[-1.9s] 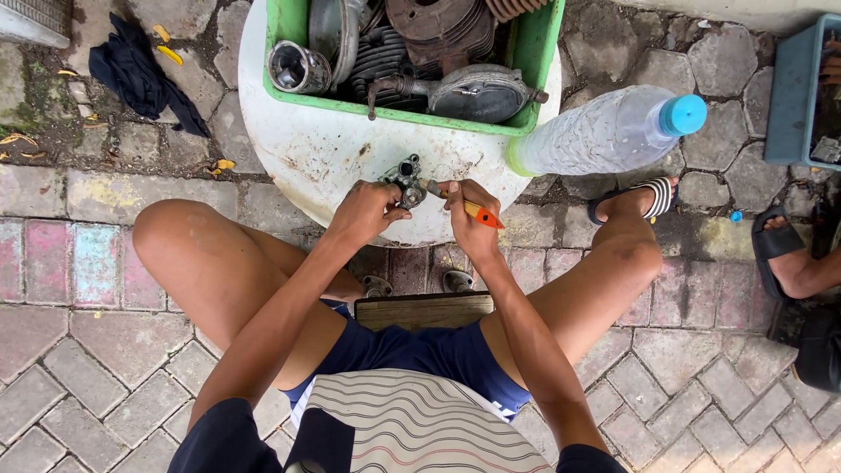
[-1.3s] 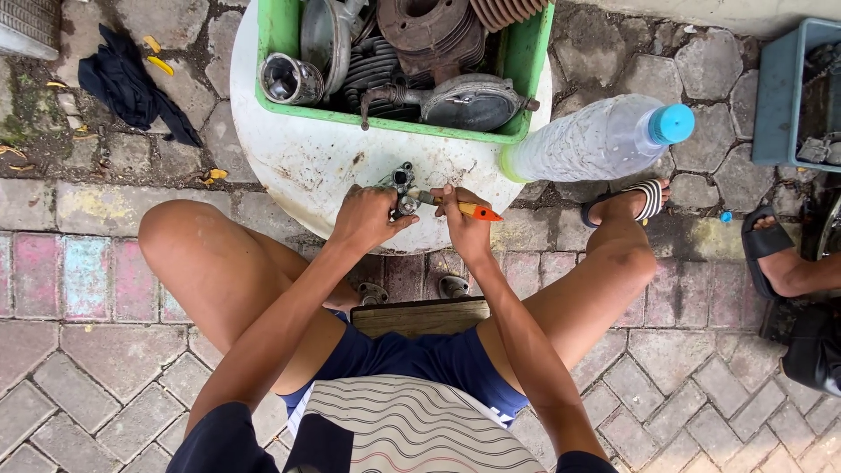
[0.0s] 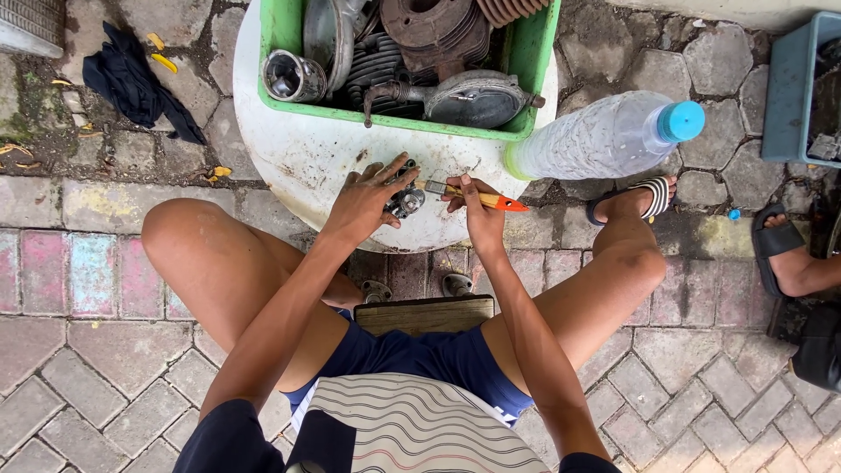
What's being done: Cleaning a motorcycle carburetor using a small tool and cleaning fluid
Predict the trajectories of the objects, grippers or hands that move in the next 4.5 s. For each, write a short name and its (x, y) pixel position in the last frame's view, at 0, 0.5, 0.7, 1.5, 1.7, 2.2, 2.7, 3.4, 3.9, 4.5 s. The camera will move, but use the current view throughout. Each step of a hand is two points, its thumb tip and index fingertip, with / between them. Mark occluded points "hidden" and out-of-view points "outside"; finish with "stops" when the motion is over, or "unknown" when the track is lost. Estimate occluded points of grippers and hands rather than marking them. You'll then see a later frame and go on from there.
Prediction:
orange-handled brush: (473, 197) (478, 195) (468, 198) (476, 196) (476, 198) (468, 201) (469, 205) (455, 222) (442, 220) (449, 211)
left hand: (398, 226)/(418, 171) (409, 226)/(411, 171) (408, 221)/(409, 170) (410, 220)/(401, 169) (409, 215)/(395, 174) (406, 213)/(382, 185) (395, 221)/(407, 168) (401, 230)/(395, 175) stops
right hand: (465, 177)/(449, 180) (468, 177)/(454, 180) (451, 183)/(440, 187) (462, 186)/(448, 187) (462, 187)/(445, 186) (456, 187)/(441, 186) (462, 188)/(445, 187) (431, 205)/(427, 196) (420, 214)/(416, 209) (423, 203)/(420, 201)

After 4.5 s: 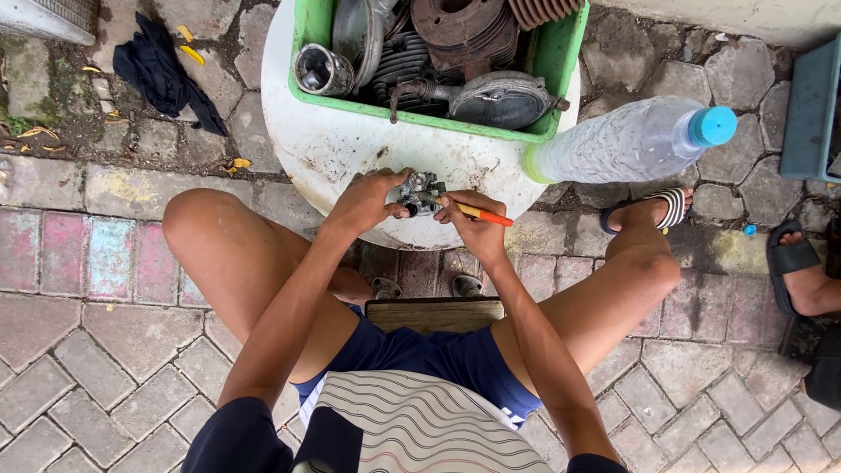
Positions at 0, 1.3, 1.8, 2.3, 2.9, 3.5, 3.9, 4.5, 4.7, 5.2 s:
left hand: (412, 213)/(409, 173) (416, 186)/(423, 164) (420, 193)/(418, 171) (428, 215)/(419, 164) (427, 224)/(417, 166) (426, 221)/(414, 169) (426, 222)/(413, 170) (429, 223)/(413, 171) (429, 213)/(415, 167) (425, 194)/(420, 164)
right hand: (442, 200)/(439, 197) (442, 198)/(442, 194) (446, 194)/(446, 192) (446, 195)/(445, 191) (446, 200)/(444, 196) (451, 198)/(446, 195) (453, 197)/(445, 193) (456, 199)/(445, 199) (457, 194)/(448, 192) (461, 191)/(451, 188)

